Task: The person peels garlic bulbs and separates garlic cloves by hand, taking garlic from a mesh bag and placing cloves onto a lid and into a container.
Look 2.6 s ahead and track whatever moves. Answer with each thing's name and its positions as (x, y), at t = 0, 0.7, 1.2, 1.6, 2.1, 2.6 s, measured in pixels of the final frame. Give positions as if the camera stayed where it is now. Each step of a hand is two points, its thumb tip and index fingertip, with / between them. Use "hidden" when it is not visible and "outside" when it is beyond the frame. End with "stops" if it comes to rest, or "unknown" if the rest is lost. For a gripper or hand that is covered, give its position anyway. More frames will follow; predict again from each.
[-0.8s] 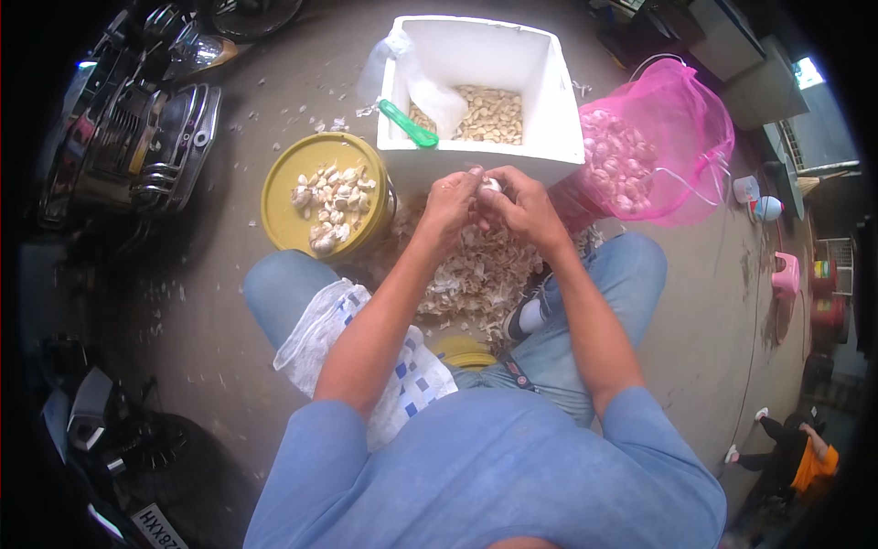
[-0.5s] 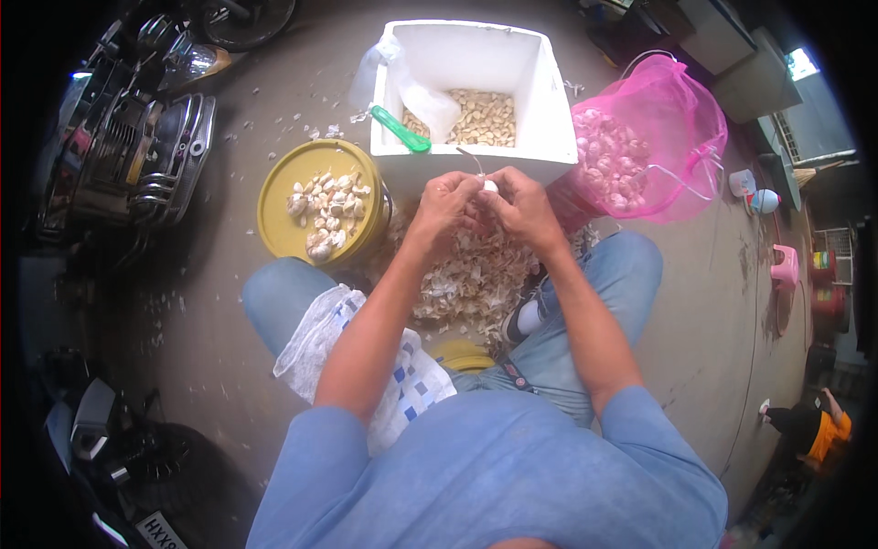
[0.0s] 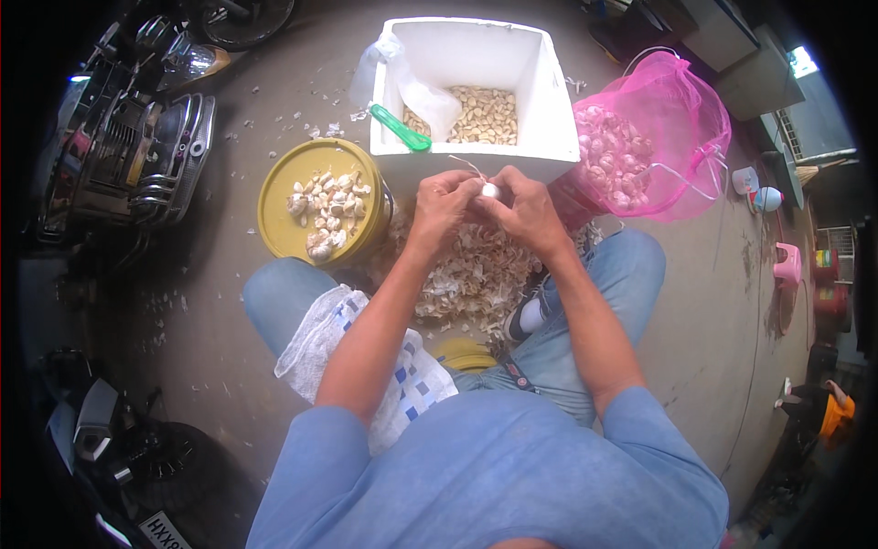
white garlic bulb: (490, 191) (487, 198) (495, 200) (490, 211) (476, 227) (483, 232)
right hand: (481, 199)/(498, 187) (478, 205)/(486, 193) (499, 172)/(494, 171) (500, 171)/(492, 173) (480, 184)/(472, 188) (473, 205)/(465, 199)

